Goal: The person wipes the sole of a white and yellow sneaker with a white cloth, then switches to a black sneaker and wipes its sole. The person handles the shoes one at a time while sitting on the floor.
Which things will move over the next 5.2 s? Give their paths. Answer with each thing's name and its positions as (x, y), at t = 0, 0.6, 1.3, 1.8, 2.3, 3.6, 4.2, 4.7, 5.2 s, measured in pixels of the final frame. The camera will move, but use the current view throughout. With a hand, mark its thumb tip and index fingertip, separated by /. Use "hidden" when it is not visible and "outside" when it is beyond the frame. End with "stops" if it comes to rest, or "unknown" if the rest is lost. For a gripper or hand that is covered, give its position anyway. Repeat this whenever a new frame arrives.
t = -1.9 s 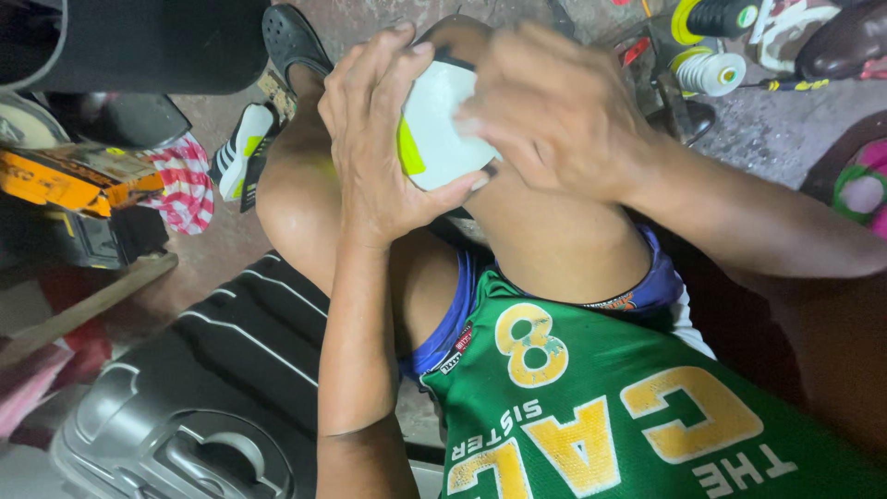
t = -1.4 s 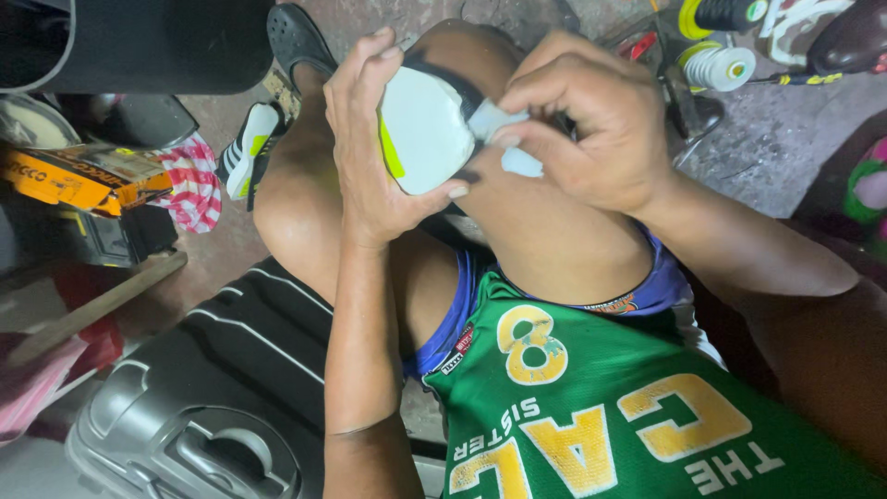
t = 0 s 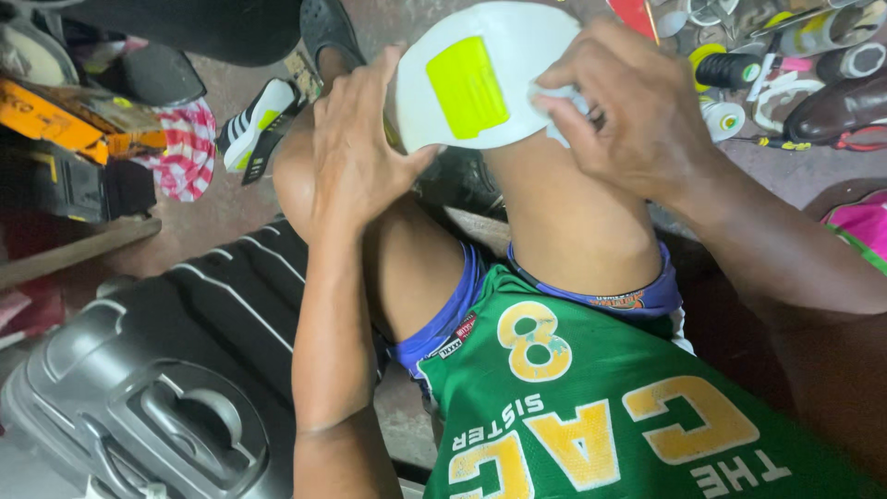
black sneaker with white and yellow sole: (471, 83) (431, 124) (376, 162) (379, 162) (374, 161) (369, 157) (375, 163) (401, 142) (428, 86)
small white cloth: (559, 108) (485, 119) (412, 120) (384, 150) (436, 185) (427, 164) (383, 139) hidden hidden
left hand: (441, 157)/(398, 36) (436, 198)/(362, 110) (413, 191)/(332, 142) (416, 191)/(332, 143) (414, 189)/(333, 140) (410, 185)/(321, 147) (407, 185)/(321, 148) (392, 196)/(322, 144) (380, 111)/(404, 44)
right hand: (546, 103)/(562, 91) (485, 135)/(491, 119) (437, 128)/(429, 121) (399, 155)/(400, 144) (435, 174)/(433, 167) (448, 167)/(441, 158) (408, 140)/(409, 127) unknown

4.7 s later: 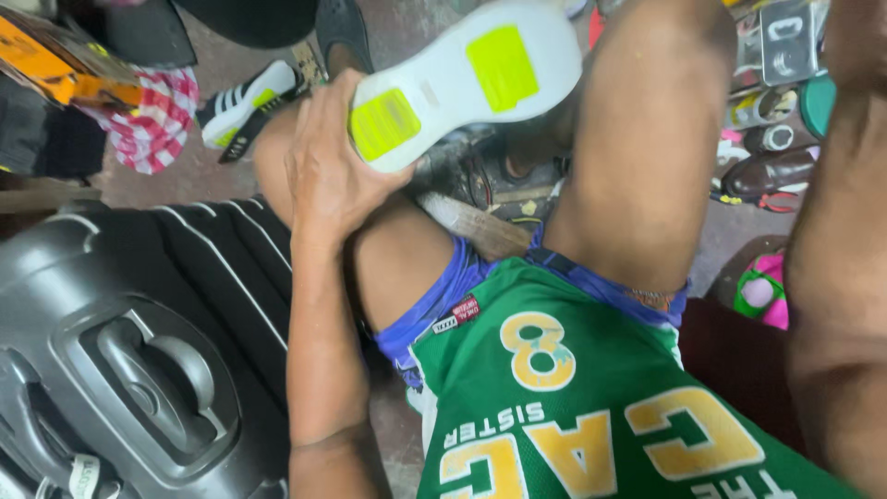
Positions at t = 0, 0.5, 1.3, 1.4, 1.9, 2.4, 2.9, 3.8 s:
black sneaker with white and yellow sole: (460, 83) (463, 39) (492, 24) (508, 8) outside stops
small white cloth: hidden hidden (559, 91) (549, 89) (538, 105) (532, 93) (533, 87) (535, 80)
left hand: (410, 153)/(361, 76) (384, 85)/(420, 28) (441, 89)/(459, 62) (466, 83)/(480, 57) (529, 108)/(531, 112) (513, 90)/(518, 97) (530, 98)/(530, 66) (527, 83)/(528, 84)

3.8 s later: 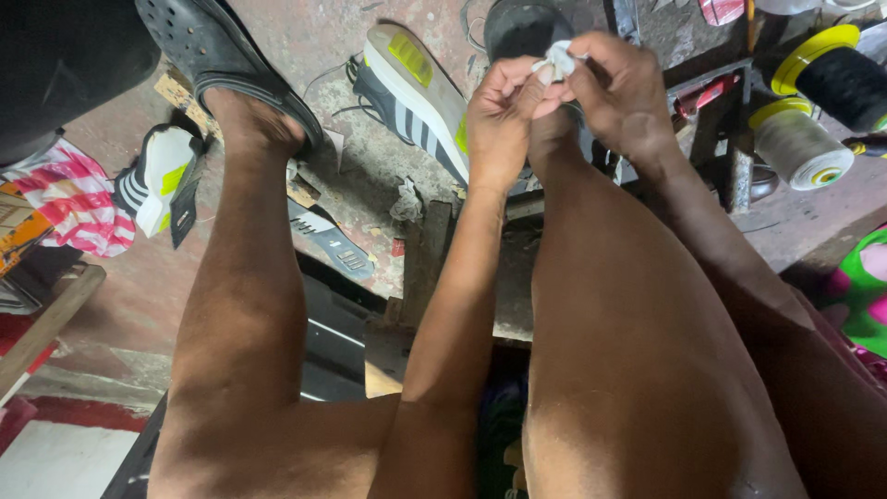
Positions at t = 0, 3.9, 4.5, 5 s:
black sneaker with white and yellow sole: (417, 101) (417, 101) (439, 134) outside
small white cloth: (556, 64) (588, 48) (632, 77) outside
left hand: (542, 73)/(546, 65) outside (392, 53)/(328, 37) (63, 353)/(121, 227)
right hand: (571, 64)/(560, 57) (606, 40)/(595, 37) (658, 74)/(642, 77) outside

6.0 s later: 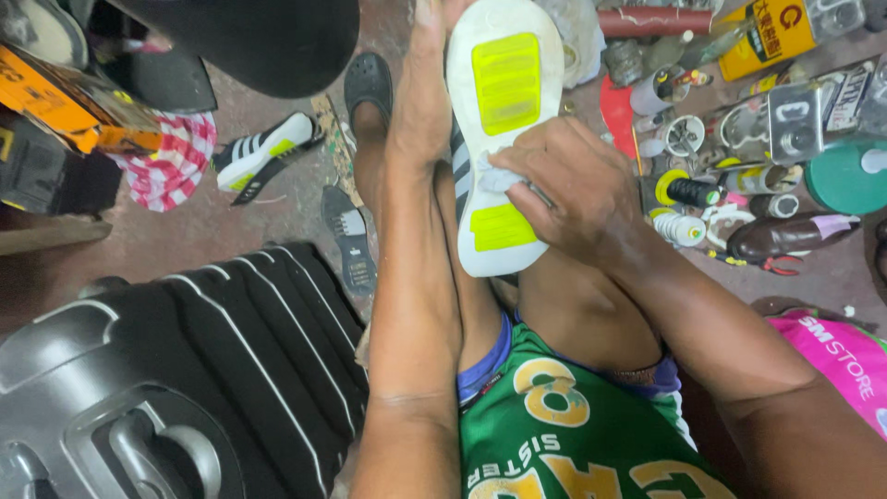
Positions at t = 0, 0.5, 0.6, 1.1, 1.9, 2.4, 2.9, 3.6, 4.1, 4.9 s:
black sneaker with white and yellow sole: (504, 139) (486, 143) (489, 133) (475, 150) (475, 161) (485, 160) (480, 157) (473, 153) (503, 144) (533, 160)
small white cloth: (499, 177) (508, 199) (503, 168) (493, 137) (481, 132) (482, 240) (471, 173) (506, 153) (522, 101) (558, 123)
left hand: (414, 9)/(502, 16) (392, 8)/(484, 14) (401, 11)/(486, 16) (412, 26)/(454, 38) (400, 31)/(428, 45) (393, 27)/(415, 44) unknown
right hand: (511, 188)/(497, 153) (520, 203)/(506, 182) (506, 171)/(502, 147) (502, 137)/(497, 122) (498, 158)/(490, 139) (495, 230)/(489, 216) (490, 189)/(485, 174) (512, 158)/(504, 143) (529, 121)/(527, 102) (561, 113)/(565, 101)

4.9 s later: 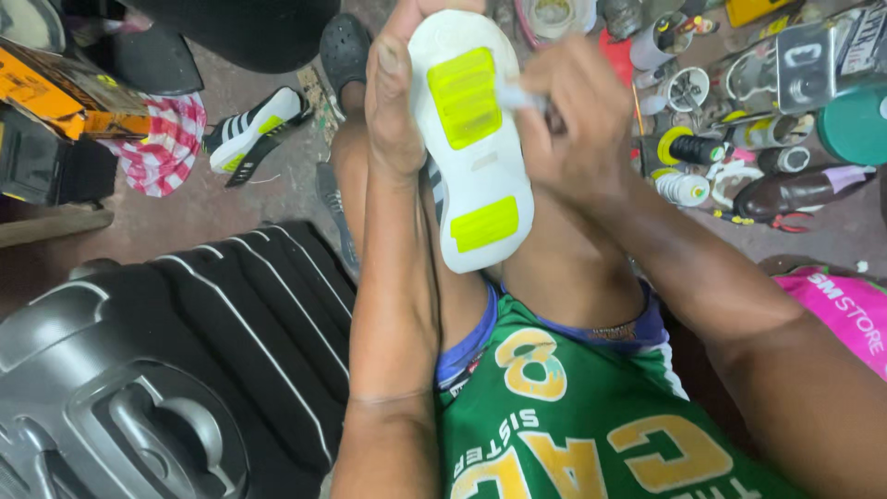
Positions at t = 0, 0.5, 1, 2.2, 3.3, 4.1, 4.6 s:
black sneaker with white and yellow sole: (474, 143) (479, 145) (484, 137) (466, 143) (468, 154) (460, 150) (459, 153)
small white cloth: (518, 97) (511, 78) (505, 113) (516, 100) (448, 128) (436, 151) (499, 84)
left hand: (383, 46)/(457, 7) (389, 33)/(433, 25) (380, 38)/(414, 34) (373, 50)/(418, 29) (388, 67)/(432, 50) (360, 66)/(438, 45) (340, 86)/(437, 30)
right hand: (521, 85)/(523, 73) (524, 83)/(527, 69) (515, 132)/(514, 121) (527, 103)/(517, 91) (476, 131)/(465, 116) (461, 153)/(449, 137) (508, 91)/(502, 75)

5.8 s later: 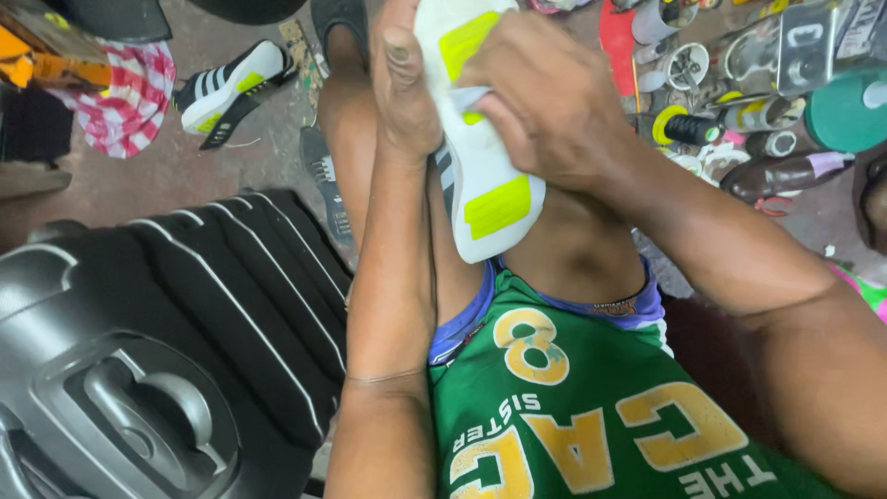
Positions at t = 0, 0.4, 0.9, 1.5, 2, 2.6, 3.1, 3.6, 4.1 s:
small white cloth: (468, 97) (463, 94) (487, 86) (503, 73) (509, 56) (484, 84) (461, 95) (465, 143) (458, 80)
left hand: (392, 55)/(471, 9) (398, 58)/(468, 2) (404, 69)/(474, 7) (408, 71)/(472, 8) (384, 99)/(478, 18) (418, 100)/(483, 6) (418, 101)/(486, 8) (382, 94)/(473, 13) (367, 54)/(458, 18)
right hand: (493, 109)/(492, 90) (487, 113)/(484, 92) (507, 92)/(505, 69) (506, 85)/(504, 68) (525, 61)/(519, 40) (494, 92)/(492, 72) (493, 98)/(491, 79) (476, 137)/(480, 115) (466, 89)/(473, 74)

